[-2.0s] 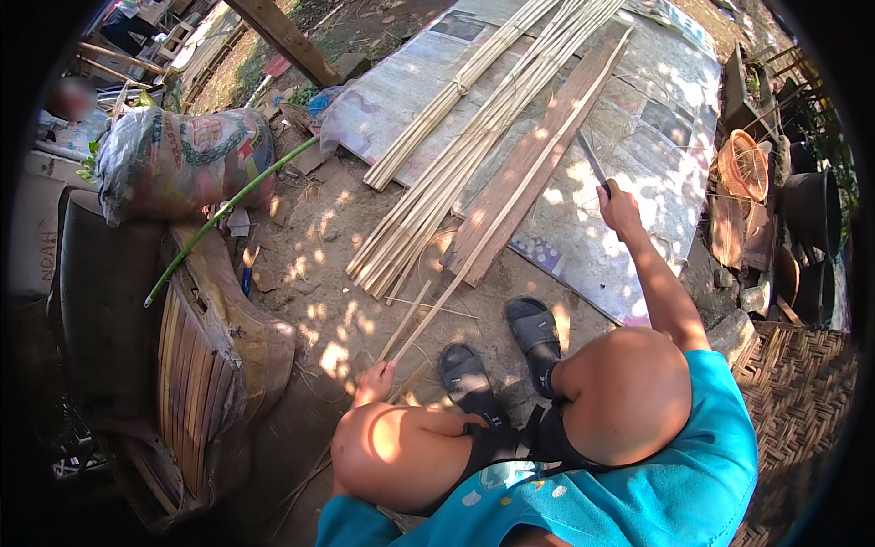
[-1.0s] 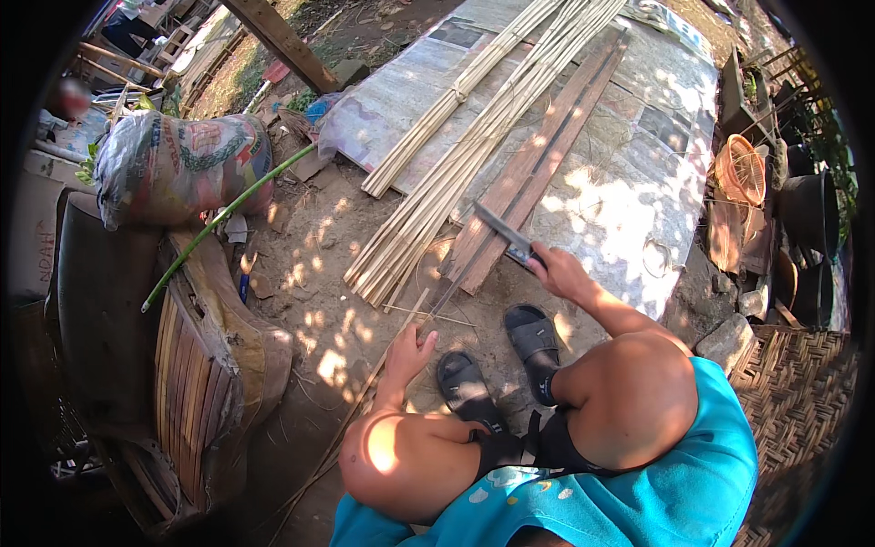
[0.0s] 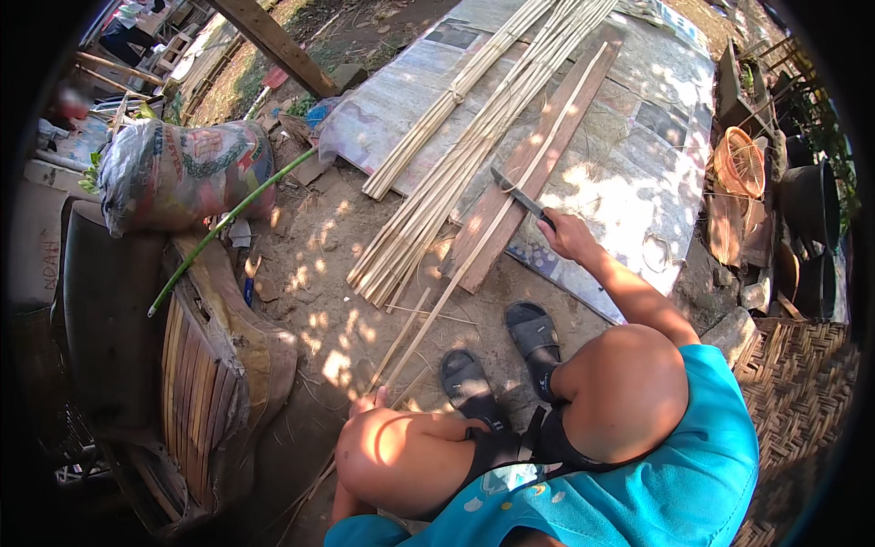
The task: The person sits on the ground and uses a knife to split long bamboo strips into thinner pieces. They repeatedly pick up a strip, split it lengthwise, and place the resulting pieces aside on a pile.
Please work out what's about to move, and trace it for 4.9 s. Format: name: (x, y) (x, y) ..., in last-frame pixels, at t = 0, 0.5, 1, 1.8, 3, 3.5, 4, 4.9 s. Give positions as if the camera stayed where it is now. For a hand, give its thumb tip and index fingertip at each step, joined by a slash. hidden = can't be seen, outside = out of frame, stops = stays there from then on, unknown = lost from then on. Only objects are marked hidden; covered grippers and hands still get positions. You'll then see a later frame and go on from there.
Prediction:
large knife: (526, 202) (511, 229) (454, 293) (581, 162) (450, 314) (449, 300) (449, 314) (502, 230)
long bamboo strip: (495, 222) (510, 197) (484, 205) (487, 222) (485, 217) (475, 225) (486, 215) (458, 263)
left hand: (386, 385)/(383, 396) (420, 341)/(415, 347) (414, 342)/(413, 352) (411, 354)/(407, 362) (422, 334)/(413, 338) (415, 337)/(416, 350) (429, 321)/(423, 327) (404, 355)/(404, 370)
right hand: (530, 233)/(533, 221) (535, 248)/(538, 238) (506, 278)/(508, 263) (585, 190)/(590, 189) (500, 290)/(500, 273) (497, 295)/(497, 279) (486, 324)/(483, 306) (537, 242)/(540, 228)

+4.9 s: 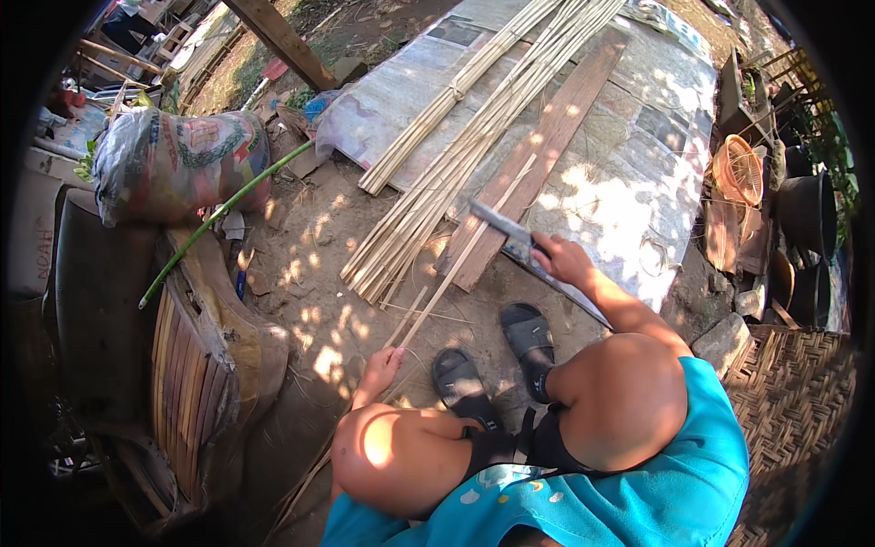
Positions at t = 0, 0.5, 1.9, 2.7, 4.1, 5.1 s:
large knife: (509, 227) (491, 246) (551, 195) (531, 231) (466, 280) (438, 334)
long bamboo strip: (462, 257) (464, 260) (405, 337) hidden hidden hidden
long bamboo strip: hidden hidden hidden (495, 117) (537, 159) (528, 158)
left hand: (403, 347)/(401, 363) (416, 331)/(409, 336) (381, 381)/(373, 383) (427, 186)/(425, 182) (533, 167)/(530, 165) (534, 159)/(532, 166)
right hand: (543, 241)/(547, 227) (520, 274)/(523, 256) (560, 219)/(565, 210) (541, 262)/(546, 250) (507, 308)/(507, 301) (503, 299)/(498, 287)

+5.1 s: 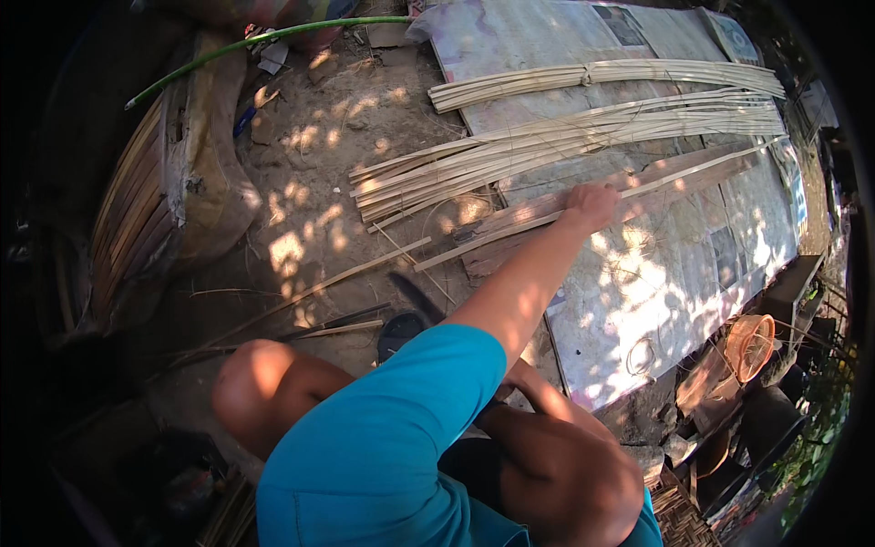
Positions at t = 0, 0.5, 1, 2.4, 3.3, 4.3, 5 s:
large knife: (420, 299) (530, 238) (516, 291) (627, 239) (640, 241) (519, 246) (631, 237)
long bamboo strip: (618, 196) (624, 203) (612, 207) (590, 215) (570, 226) (594, 202) (577, 218)
left hand: (623, 202)/(614, 204) (628, 208)/(612, 208) (592, 201)/(580, 193) (399, 281)/(387, 296) (337, 298)/(330, 302) (396, 264)/(391, 263) (375, 284)/(363, 283)
right hand: (505, 312)/(507, 294) (521, 311)/(526, 290) (503, 313)/(507, 307) (609, 280)/(618, 279) (607, 273)/(617, 270) (534, 285)/(547, 271) (606, 273)/(619, 268)

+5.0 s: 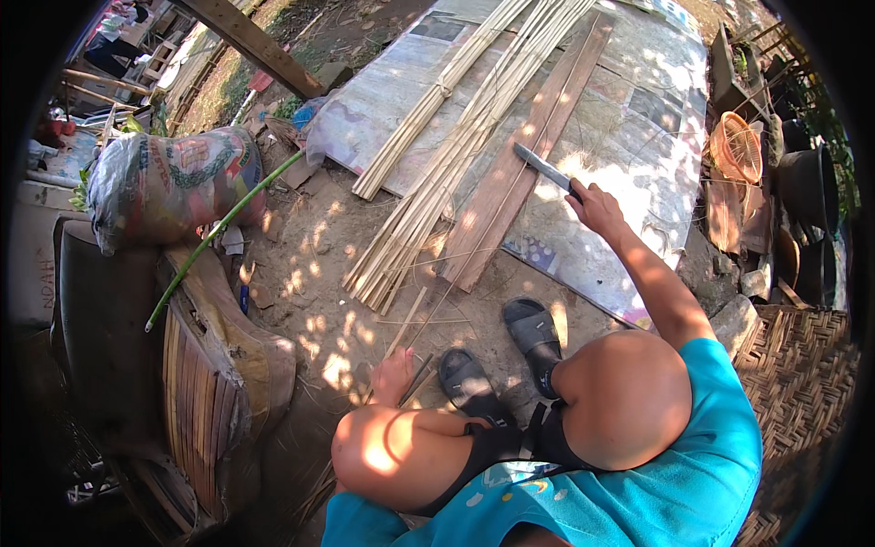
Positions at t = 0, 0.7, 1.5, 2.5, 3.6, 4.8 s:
large knife: (550, 171) (472, 268) (500, 236) (545, 159) (499, 241) (502, 211)
long bamboo strip: (509, 194) (494, 212) (509, 187) (492, 211) (505, 196) (480, 236)
left hand: (409, 354)/(402, 361) (386, 372)/(386, 380) (414, 338)/(413, 350) (383, 378)/(381, 388) (415, 332)/(412, 340) (407, 347)/(410, 355)
right hand: (556, 211)/(563, 199) (520, 262)/(522, 247) (534, 247)/(538, 235) (570, 178)/(579, 172) (505, 275)/(505, 259) (527, 233)/(532, 221)

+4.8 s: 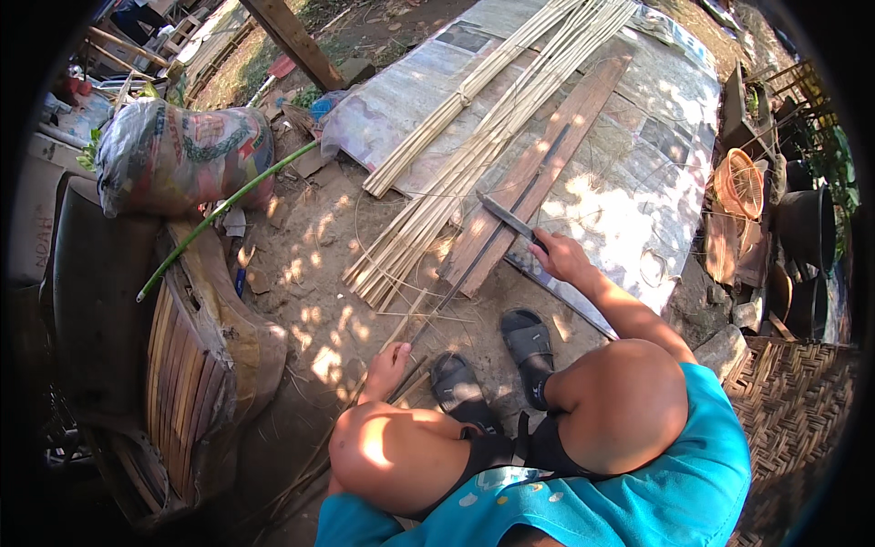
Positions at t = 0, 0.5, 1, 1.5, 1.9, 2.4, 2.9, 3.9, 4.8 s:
large knife: (513, 220) (551, 190) (455, 311) (468, 283) (478, 275) (459, 308) (520, 222) (552, 218) (520, 175)
long bamboo strip: (488, 243) (483, 254) (478, 253) (467, 259) (460, 275) (461, 272) (466, 273) hidden hidden
long bamboo strip: hidden hidden hidden hidden hidden hidden hidden (476, 139) (455, 67)
left hand: (404, 346)/(406, 354) (400, 366)/(398, 368) (420, 331)/(410, 334) (409, 345)/(407, 360) (393, 356)/(387, 377) (418, 336)/(409, 341) (418, 339)/(413, 350) (421, 191)/(422, 191) (425, 106)/(413, 112)
right hand: (536, 244)/(540, 234) (576, 205)/(584, 199) (496, 313)/(496, 294) (518, 275)/(525, 264) (530, 259)/(535, 247) (520, 277)/(522, 260) (544, 245)/(550, 234) (559, 246)/(565, 238) (527, 194)/(512, 200)

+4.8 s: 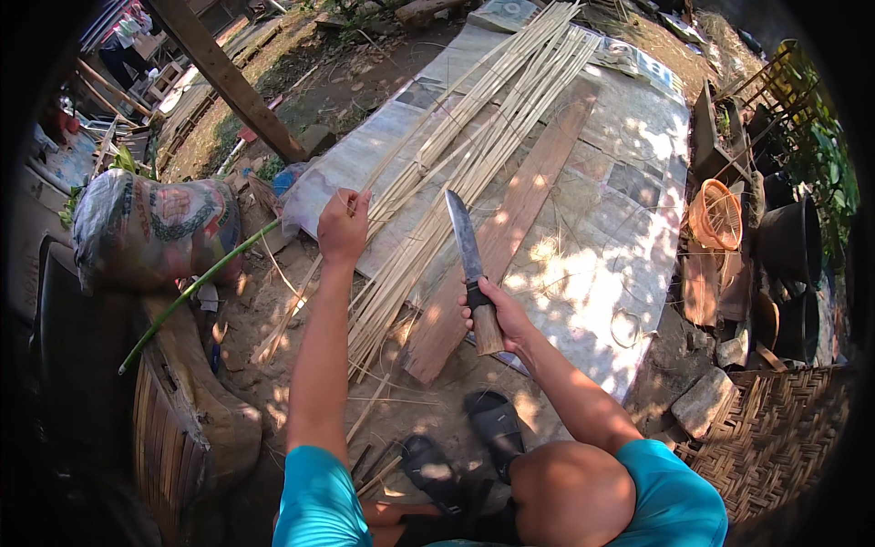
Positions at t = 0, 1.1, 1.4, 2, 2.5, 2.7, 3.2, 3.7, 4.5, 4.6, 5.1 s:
large knife: (470, 260) (459, 308) (430, 371) (447, 328) (404, 444) (451, 304) (430, 362) (495, 286) (566, 227) (483, 300) (425, 381)
long bamboo strip: (396, 148) (505, 237) (499, 240) (503, 235) (501, 239) (495, 240) (502, 242) (497, 238) (486, 248) (479, 258) (473, 277)
left hand: (367, 194)/(357, 201) (501, 250)/(498, 245) (497, 248)/(495, 245) (508, 242)/(503, 246) (504, 242)/(496, 248) (504, 239)/(496, 246) (502, 245)/(494, 249) (412, 381)/(409, 395) (385, 416)/(384, 431) (384, 410)/(385, 429) (391, 423)/(389, 434)
right hand: (478, 280)/(464, 286) (481, 359)/(483, 348) (477, 397)/(477, 393) (477, 388)/(472, 366) (470, 420)/(459, 394) (479, 368)/(481, 350) (474, 395)/(477, 387) (513, 344)/(511, 321) (563, 258)/(571, 255) (505, 334)/(508, 321) (479, 375)/(478, 356)

